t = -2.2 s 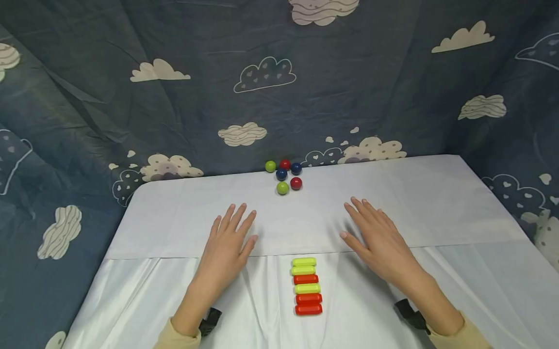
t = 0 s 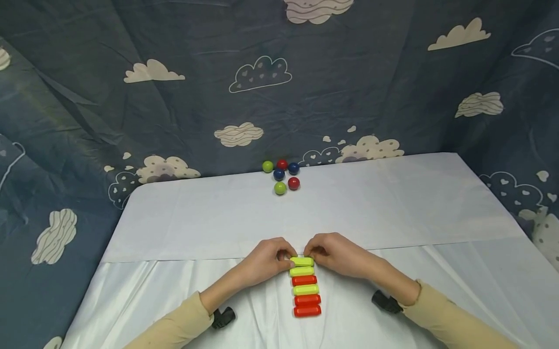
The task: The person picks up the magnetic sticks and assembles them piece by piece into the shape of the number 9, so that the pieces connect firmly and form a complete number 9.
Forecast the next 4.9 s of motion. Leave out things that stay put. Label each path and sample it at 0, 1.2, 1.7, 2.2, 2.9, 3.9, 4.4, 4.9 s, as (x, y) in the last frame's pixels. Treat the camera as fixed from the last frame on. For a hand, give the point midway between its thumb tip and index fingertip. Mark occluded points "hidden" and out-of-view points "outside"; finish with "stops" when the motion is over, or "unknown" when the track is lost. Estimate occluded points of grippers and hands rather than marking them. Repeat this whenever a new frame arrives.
yellow-green magnetic stick: (302, 262) (300, 256) (291, 230) stops
red magnetic ball: (293, 183) (293, 183) (293, 183) (293, 183) (293, 183) (301, 188) (308, 208) (307, 221)
left hand: (303, 260) (300, 255) (293, 230) stops
right hand: (316, 255) (314, 256) (306, 230) (310, 217) (309, 184) (309, 188) (315, 208) (313, 222)

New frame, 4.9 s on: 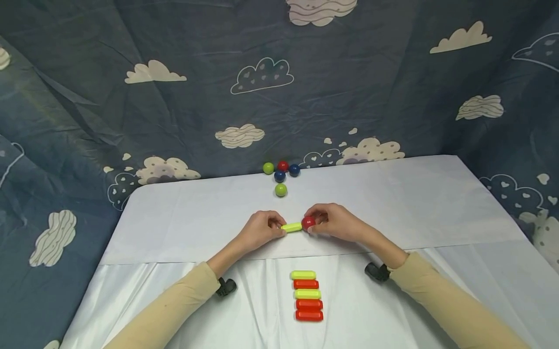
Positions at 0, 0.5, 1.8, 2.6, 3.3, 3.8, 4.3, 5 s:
green magnetic ball: (281, 190) (281, 190) (281, 190) (272, 202) (274, 226) stops
left hand: (293, 228) (293, 227) (287, 192) (282, 200) (285, 226) stops

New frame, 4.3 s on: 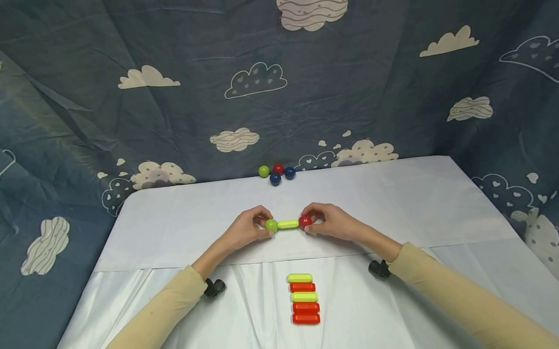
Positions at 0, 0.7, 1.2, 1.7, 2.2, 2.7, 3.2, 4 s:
yellow-green magnetic stick: (300, 278) (300, 278) (300, 278) (300, 278) (300, 278) (302, 275) (300, 267) (274, 246)
left hand: (281, 226) (281, 225) (281, 225) (284, 224) (309, 276) (312, 275) (309, 268) (283, 243)

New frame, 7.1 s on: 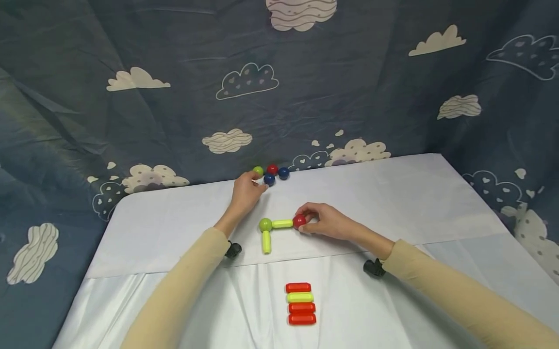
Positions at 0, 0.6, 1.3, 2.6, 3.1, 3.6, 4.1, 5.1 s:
blue magnetic ball: (269, 179) (270, 181) (267, 257) (264, 264) (264, 264) (264, 264) (264, 262) (265, 257)
left hand: (272, 181) (279, 181) (276, 256) (274, 264) (273, 264) (273, 264) (273, 263) (274, 259)
right hand: (304, 223) (305, 223) (305, 223) (287, 234) (276, 238) stops

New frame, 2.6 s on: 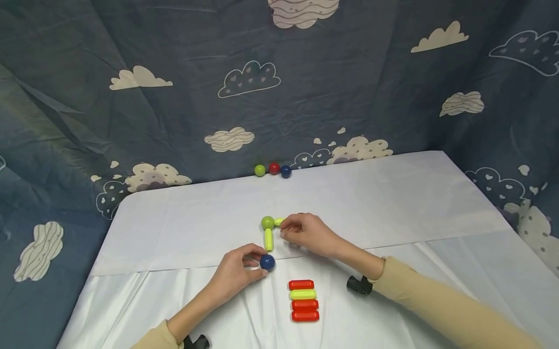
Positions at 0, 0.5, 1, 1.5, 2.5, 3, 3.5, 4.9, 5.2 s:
right hand: (290, 231) (279, 236) (276, 236) (276, 237) (277, 237) (277, 236) (277, 236) (312, 279) (311, 282)

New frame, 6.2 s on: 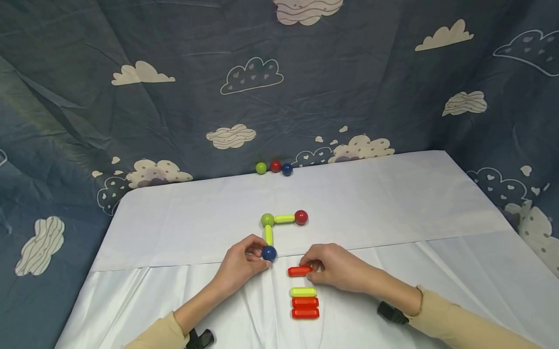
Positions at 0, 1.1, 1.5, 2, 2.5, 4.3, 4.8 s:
red magnetic stick: (300, 271) (288, 253) stops
yellow-green magnetic stick: (303, 292) (303, 292) (303, 292) (303, 292) (302, 291) (305, 234) (304, 233)
right hand: (312, 271) (299, 252) (308, 257) (311, 289) (310, 290) (313, 233) (314, 233)

